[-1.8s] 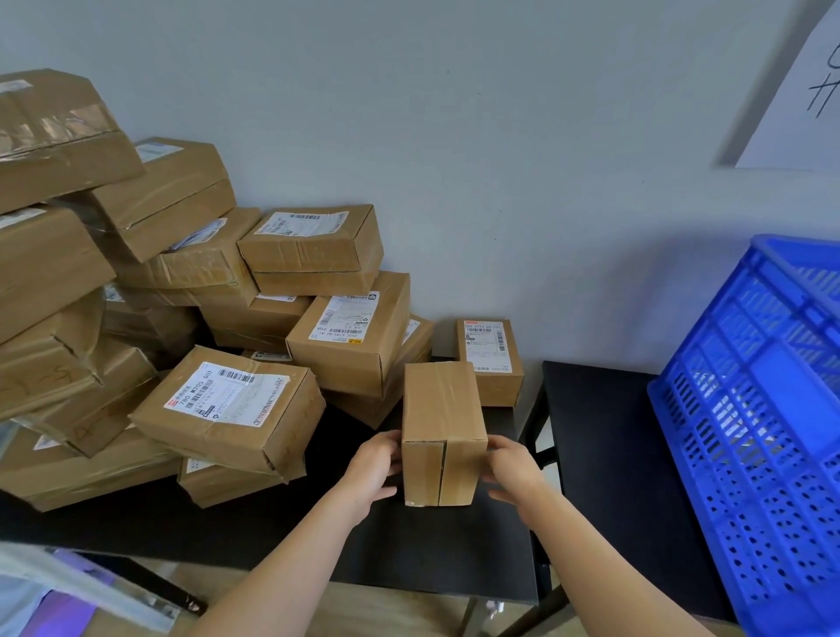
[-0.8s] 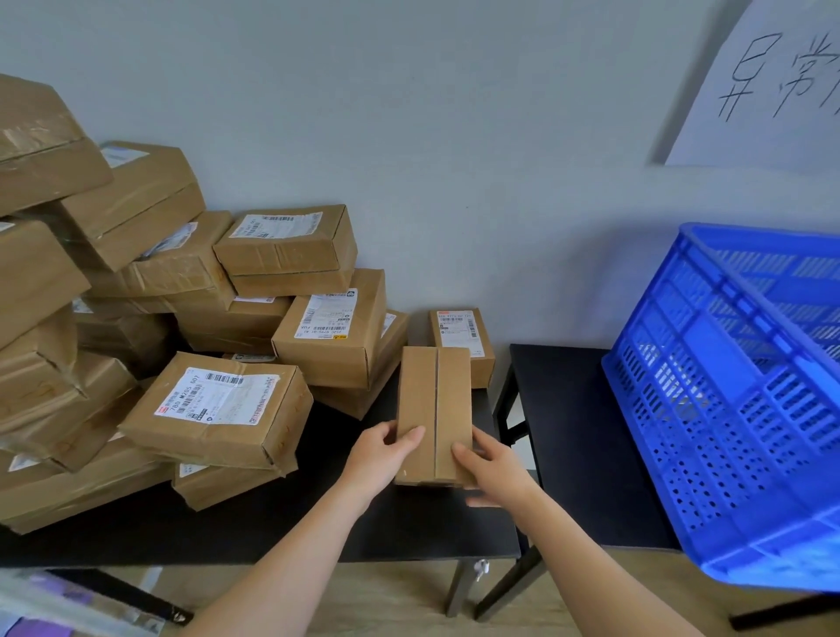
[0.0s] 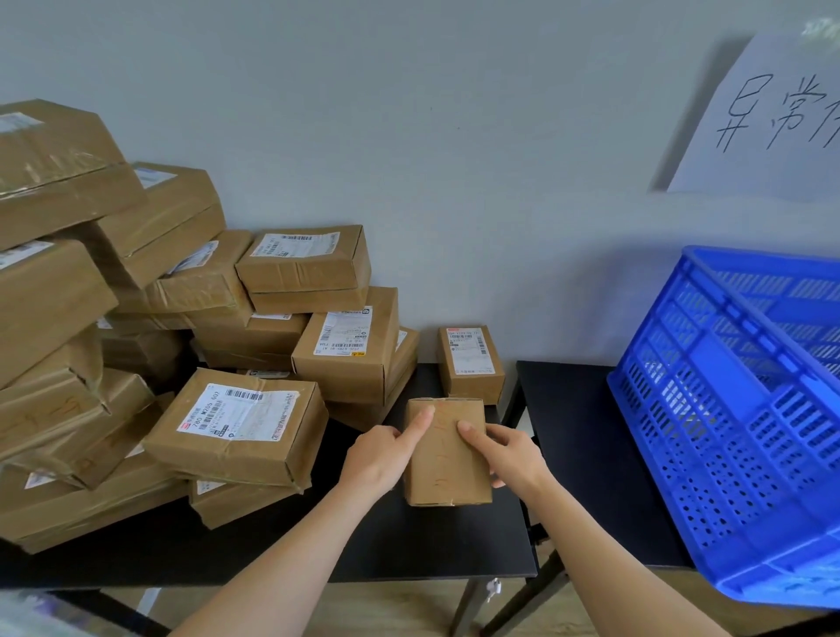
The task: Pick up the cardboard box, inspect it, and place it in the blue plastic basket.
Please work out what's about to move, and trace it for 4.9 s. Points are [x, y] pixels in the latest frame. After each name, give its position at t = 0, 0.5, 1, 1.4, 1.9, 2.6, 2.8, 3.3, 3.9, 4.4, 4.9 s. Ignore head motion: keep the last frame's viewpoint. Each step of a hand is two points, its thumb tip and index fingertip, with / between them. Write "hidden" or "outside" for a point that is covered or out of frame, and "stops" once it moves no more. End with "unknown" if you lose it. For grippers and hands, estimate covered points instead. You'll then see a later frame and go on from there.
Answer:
small cardboard box with yellow-marked label: [446, 452] [443, 445] [441, 445] [439, 445] [437, 443] [469, 435] [476, 411] [486, 373] [489, 307] [477, 328] [474, 339]
left hand: [430, 406]/[418, 450] [441, 400]/[410, 423] [433, 396]/[405, 408] [433, 396]/[407, 410] [389, 392]/[393, 416] [415, 401]/[421, 403] [424, 383]/[422, 373] [449, 376]/[404, 390] [473, 287]/[464, 297] [460, 302]/[459, 312] [458, 306]/[466, 315]
right hand: [459, 420]/[465, 421] [446, 395]/[457, 409] [443, 405]/[451, 417] [442, 405]/[453, 416] [428, 395]/[454, 362] [460, 402]/[505, 366] [480, 379]/[523, 349] [513, 357]/[566, 339] [545, 296]/[552, 303] [517, 309]/[501, 311] [509, 313]/[489, 323]

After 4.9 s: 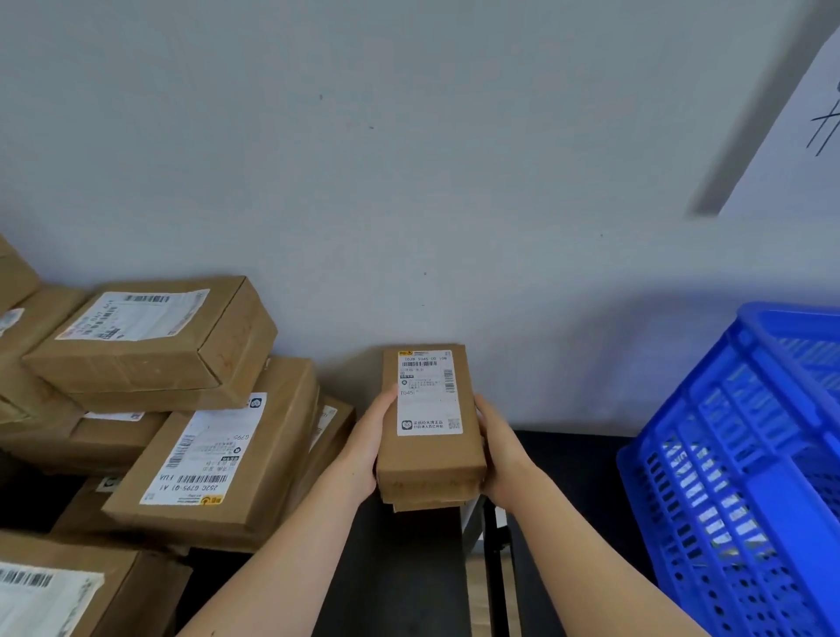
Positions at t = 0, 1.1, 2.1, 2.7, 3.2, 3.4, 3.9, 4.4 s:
small cardboard box with yellow-marked label: [429, 420] [403, 437] stops
creased cardboard box with red-marked label: [66, 591] [66, 591] [104, 588] [95, 595] [70, 559] [43, 515] [99, 450] [244, 492]
left hand: [398, 385]/[414, 395] [277, 388]/[286, 371] outside outside outside outside outside [66, 574]/[71, 493]
right hand: [472, 395]/[446, 406] [354, 393]/[333, 375] [81, 586]/[130, 577] [37, 629]/[140, 603] [30, 598]/[131, 546] [33, 568]/[113, 530] [48, 555]/[144, 506] [147, 581]/[202, 519]

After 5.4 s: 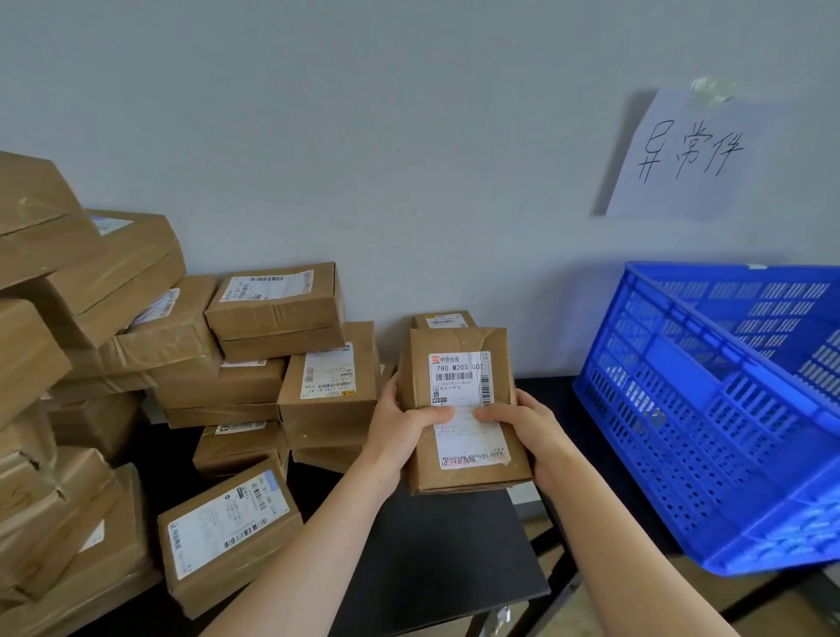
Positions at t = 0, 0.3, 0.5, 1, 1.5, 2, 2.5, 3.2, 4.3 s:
creased cardboard box with red-marked label: [462, 408] [473, 438] [470, 463] [436, 499] [437, 503] [444, 505] [444, 505] [438, 505] [452, 502]
left hand: [452, 410]/[422, 374] [458, 424]/[430, 403] [460, 439]/[416, 418] [450, 468]/[390, 438] [434, 471]/[392, 447] [439, 478]/[408, 445] [436, 484]/[410, 460] [427, 478]/[408, 473] [382, 490]/[391, 467]
right hand: [472, 416]/[481, 391] [481, 436]/[484, 425] [481, 456]/[486, 442] [454, 473]/[452, 462] [432, 474]/[446, 464] [442, 486]/[452, 475] [442, 486]/[455, 475] [435, 479]/[465, 446] [439, 499]/[483, 451]

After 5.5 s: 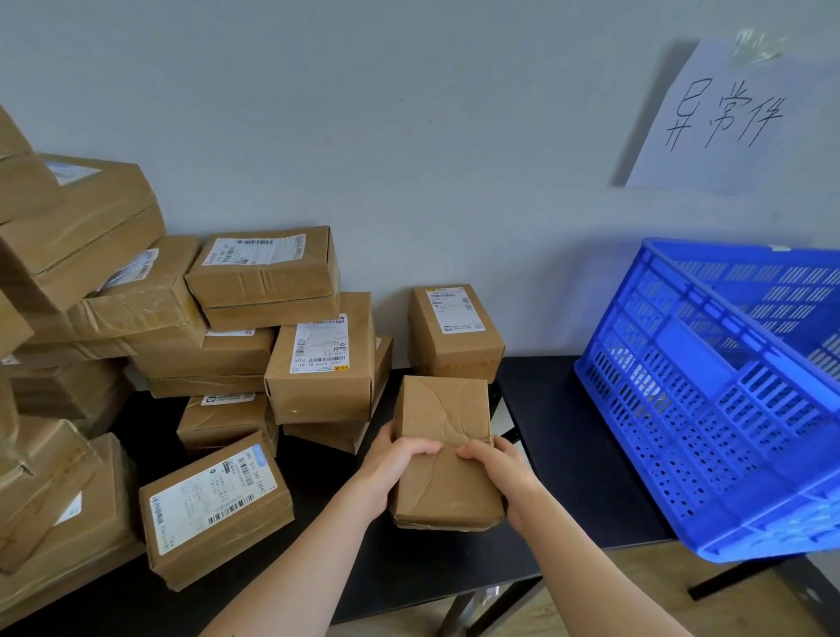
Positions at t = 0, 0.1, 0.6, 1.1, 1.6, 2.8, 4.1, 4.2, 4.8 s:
creased cardboard box with red-marked label: [445, 452] [446, 451] [445, 446] [443, 447] [431, 457] [443, 474] [444, 475] [444, 475] [432, 461]
left hand: [440, 442]/[407, 423] [440, 439]/[408, 422] [438, 436]/[407, 417] [434, 425]/[398, 420] [425, 426]/[368, 426] [441, 447]/[416, 438] [441, 454]/[416, 439] [440, 453]/[414, 440] [433, 435]/[404, 425]
right hand: [455, 450]/[468, 438] [456, 447]/[469, 433] [457, 443]/[474, 428] [456, 440]/[473, 431] [457, 452]/[469, 427] [445, 451]/[453, 450] [447, 455]/[457, 452] [446, 455]/[457, 453] [438, 443]/[448, 441]

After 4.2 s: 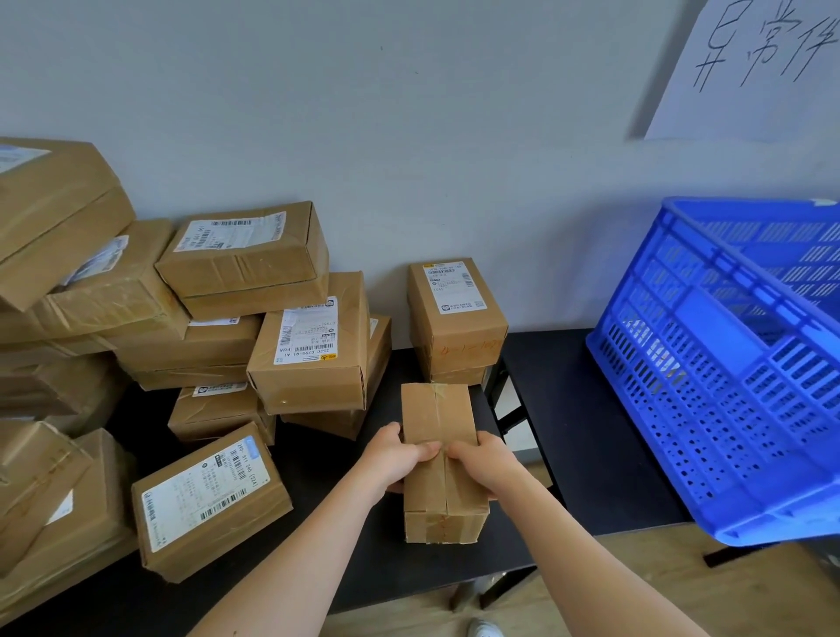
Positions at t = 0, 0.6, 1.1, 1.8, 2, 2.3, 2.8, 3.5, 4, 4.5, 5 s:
creased cardboard box with red-marked label: [444, 462] [429, 451] [427, 445] [426, 449] [427, 450] [425, 449] [427, 449] [428, 448] [421, 444] [429, 445] [424, 454]
left hand: [439, 440]/[413, 426] [429, 425]/[400, 412] [375, 378]/[382, 397] [423, 410]/[385, 394] [423, 408]/[391, 391] [420, 409]/[391, 394] [420, 411]/[392, 404] [377, 454]/[389, 442] [416, 490]/[399, 464] [416, 452]/[405, 455] [402, 435]/[390, 444]
right hand: [445, 443]/[458, 439] [434, 433]/[447, 428] [472, 385]/[462, 413] [434, 415]/[460, 417] [433, 415]/[458, 416] [433, 415]/[458, 415] [433, 414]/[457, 416] [479, 450]/[465, 445] [459, 542]/[456, 453] [461, 533]/[463, 428] [452, 524]/[448, 421]

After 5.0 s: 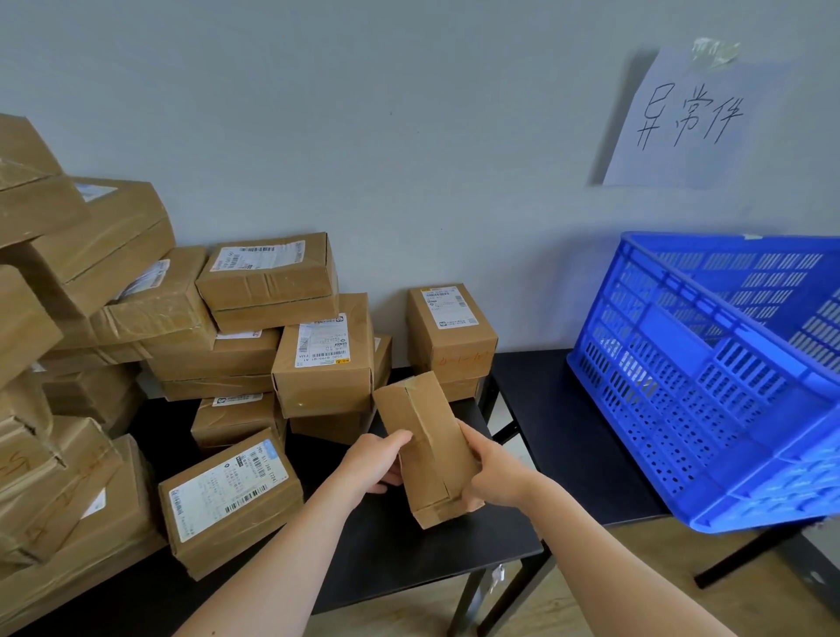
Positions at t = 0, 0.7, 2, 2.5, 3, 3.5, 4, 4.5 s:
creased cardboard box with red-marked label: [429, 448] [450, 452] [437, 445] [443, 455] [482, 432] [517, 446] [656, 291] [796, 206]
left hand: [409, 431]/[397, 444] [406, 385]/[411, 444] [415, 396]/[399, 383] [396, 403]/[403, 392] [443, 380]/[437, 371] [527, 423]/[523, 394] [644, 268]/[648, 280] [792, 167]/[778, 187]
right hand: [457, 504]/[450, 418] [452, 399]/[452, 408] [439, 402]/[449, 370] [434, 423]/[467, 386] [507, 398]/[511, 367] [560, 392]/[530, 356] [690, 281]/[687, 258] outside/[824, 186]

